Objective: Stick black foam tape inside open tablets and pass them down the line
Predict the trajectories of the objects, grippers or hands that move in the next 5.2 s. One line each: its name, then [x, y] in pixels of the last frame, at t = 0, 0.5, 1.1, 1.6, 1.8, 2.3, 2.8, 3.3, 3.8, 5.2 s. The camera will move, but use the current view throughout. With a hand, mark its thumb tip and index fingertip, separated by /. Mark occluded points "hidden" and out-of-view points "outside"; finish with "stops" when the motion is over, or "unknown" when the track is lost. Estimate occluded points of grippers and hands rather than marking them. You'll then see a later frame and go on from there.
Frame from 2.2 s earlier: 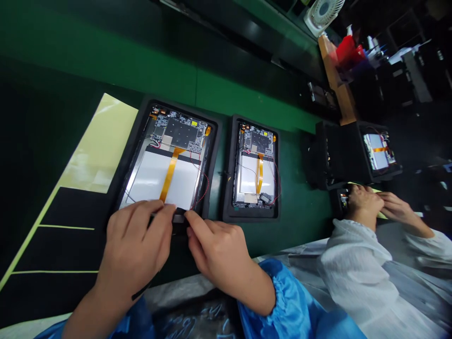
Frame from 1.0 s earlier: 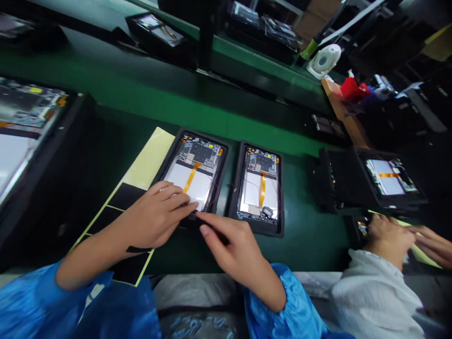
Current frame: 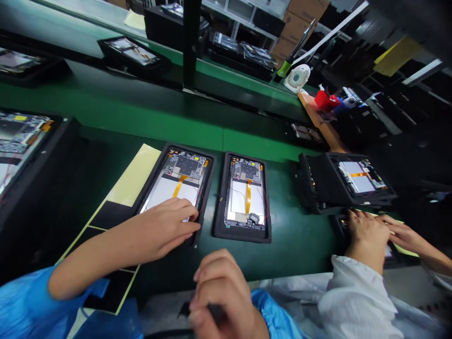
narrow black foam tape strip: [186, 309] [184, 253] [183, 224] [182, 224] [182, 225] [182, 225] [182, 225] [181, 224] [181, 224] hidden
left hand: [188, 226]/[194, 232] [200, 195]/[196, 201] [199, 188]/[199, 191] [191, 205]/[193, 220] [191, 199]/[192, 213] [190, 194]/[190, 210] [193, 186]/[197, 197] [195, 186]/[197, 196] [196, 196]/[196, 195] [154, 179]/[166, 167]
right hand: [191, 314]/[184, 308] [205, 252]/[201, 255] [198, 248]/[187, 245] [196, 247]/[188, 245] [196, 246]/[189, 245] [196, 244]/[189, 246] [197, 240]/[192, 245] [200, 199]/[198, 201] [201, 196]/[198, 197] [206, 217]/[222, 195]

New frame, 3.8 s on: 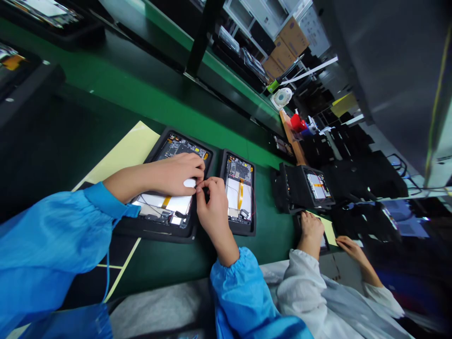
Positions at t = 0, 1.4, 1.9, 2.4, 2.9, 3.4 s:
open tablet in black foam tray: [174, 185] [194, 188] [244, 100] [241, 78] [238, 54] [238, 54]
black foam tape patch: hidden hidden hidden [157, 199] [157, 199] [139, 202]
left hand: [195, 188]/[194, 187] [160, 164]/[168, 153] unknown
right hand: [201, 188]/[197, 189] [207, 210]/[224, 189] [261, 116]/[264, 119] [243, 76]/[246, 76] [147, 189]/[141, 182] [139, 191]/[131, 193]

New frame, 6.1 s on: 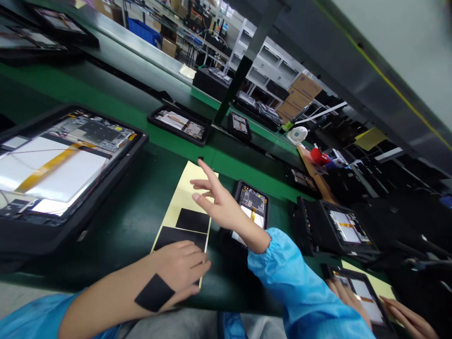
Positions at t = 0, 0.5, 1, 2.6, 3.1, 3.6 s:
black foam tape patch: hidden [135, 259] [138, 259] hidden [185, 269] [168, 315]
black foam tape patch: [192, 220] [192, 220] [192, 220] [204, 253] [200, 275] [202, 277]
small black foam tape piece: [201, 158] [181, 188] [180, 190] [179, 197] [150, 226] [192, 213]
right hand: [191, 197]/[194, 165] [184, 214]/[178, 190] [186, 212]/[177, 193] [201, 231]/[172, 207] [184, 251]/[145, 239] [211, 237]/[191, 209]

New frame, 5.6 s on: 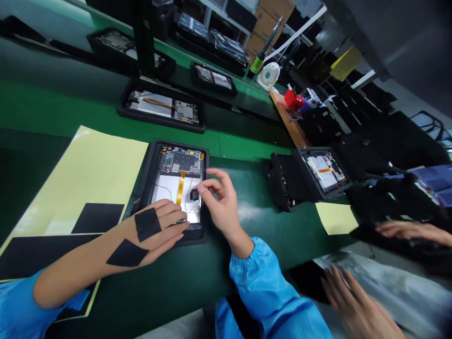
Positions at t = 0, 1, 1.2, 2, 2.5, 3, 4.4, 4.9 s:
black foam tape patch: [127, 253] [121, 256] [121, 257] [120, 253] [120, 258] [122, 271] [144, 256] [153, 268]
black foam tape patch: [148, 224] [137, 226] [137, 225] [137, 222] [138, 228] [139, 237] [148, 224] [158, 235]
small black foam tape piece: [204, 171] [196, 195] [231, 173] [188, 191] [175, 186] [183, 198] [197, 194] [192, 194]
small black wired speaker: [194, 195] [200, 211] [224, 198] [190, 224] stops
left hand: [171, 231]/[190, 227] [170, 224]/[185, 221] [169, 225]/[185, 221] [170, 222]/[183, 222] [169, 225]/[186, 222] [172, 232]/[190, 225] [183, 212]/[187, 214] [189, 224]/[197, 219]
right hand: [197, 187]/[203, 173] [202, 215]/[197, 196] [221, 203]/[227, 176] [196, 222]/[184, 193] [194, 221]/[174, 190] [195, 225]/[181, 203] [201, 219]/[194, 197] [203, 210]/[190, 198]

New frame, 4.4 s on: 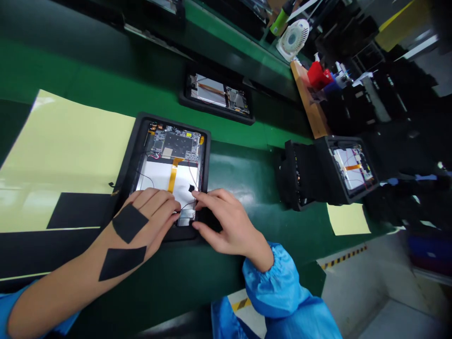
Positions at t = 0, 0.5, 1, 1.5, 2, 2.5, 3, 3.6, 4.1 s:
black foam tape patch: [122, 263] [134, 275] [125, 278] [114, 282] [93, 283] [102, 285] [114, 289] [118, 279] [113, 259]
black foam tape patch: [129, 223] [143, 235] [139, 236] [134, 237] [118, 237] [121, 240] [128, 244] [134, 234] [132, 217]
small black foam tape piece: [191, 188] [185, 188] [183, 179] [213, 197] [190, 214] stops
left hand: [175, 209]/[180, 210] [182, 222]/[192, 216] unknown
right hand: [195, 219]/[187, 193] [199, 209]/[183, 193] [194, 194]/[180, 187] [217, 223]/[218, 201] [206, 231]/[195, 216] [207, 240]/[195, 215] [211, 236]/[196, 216] [211, 231]/[194, 215] [201, 238]/[197, 212]

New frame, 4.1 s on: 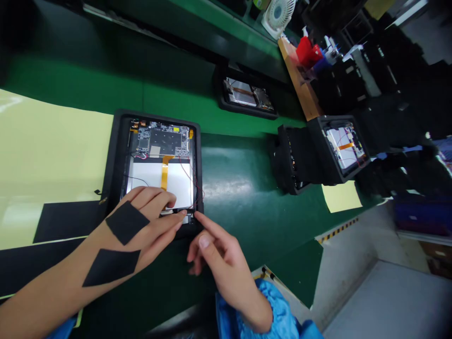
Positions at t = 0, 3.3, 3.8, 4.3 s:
black foam tape patch: [126, 222] [171, 184] [164, 173] [157, 163]
left hand: [174, 218]/[185, 216] [188, 190]/[197, 194] unknown
right hand: [201, 234]/[195, 208] [169, 152]/[181, 159] [198, 188]/[201, 195] [195, 178]/[195, 179]

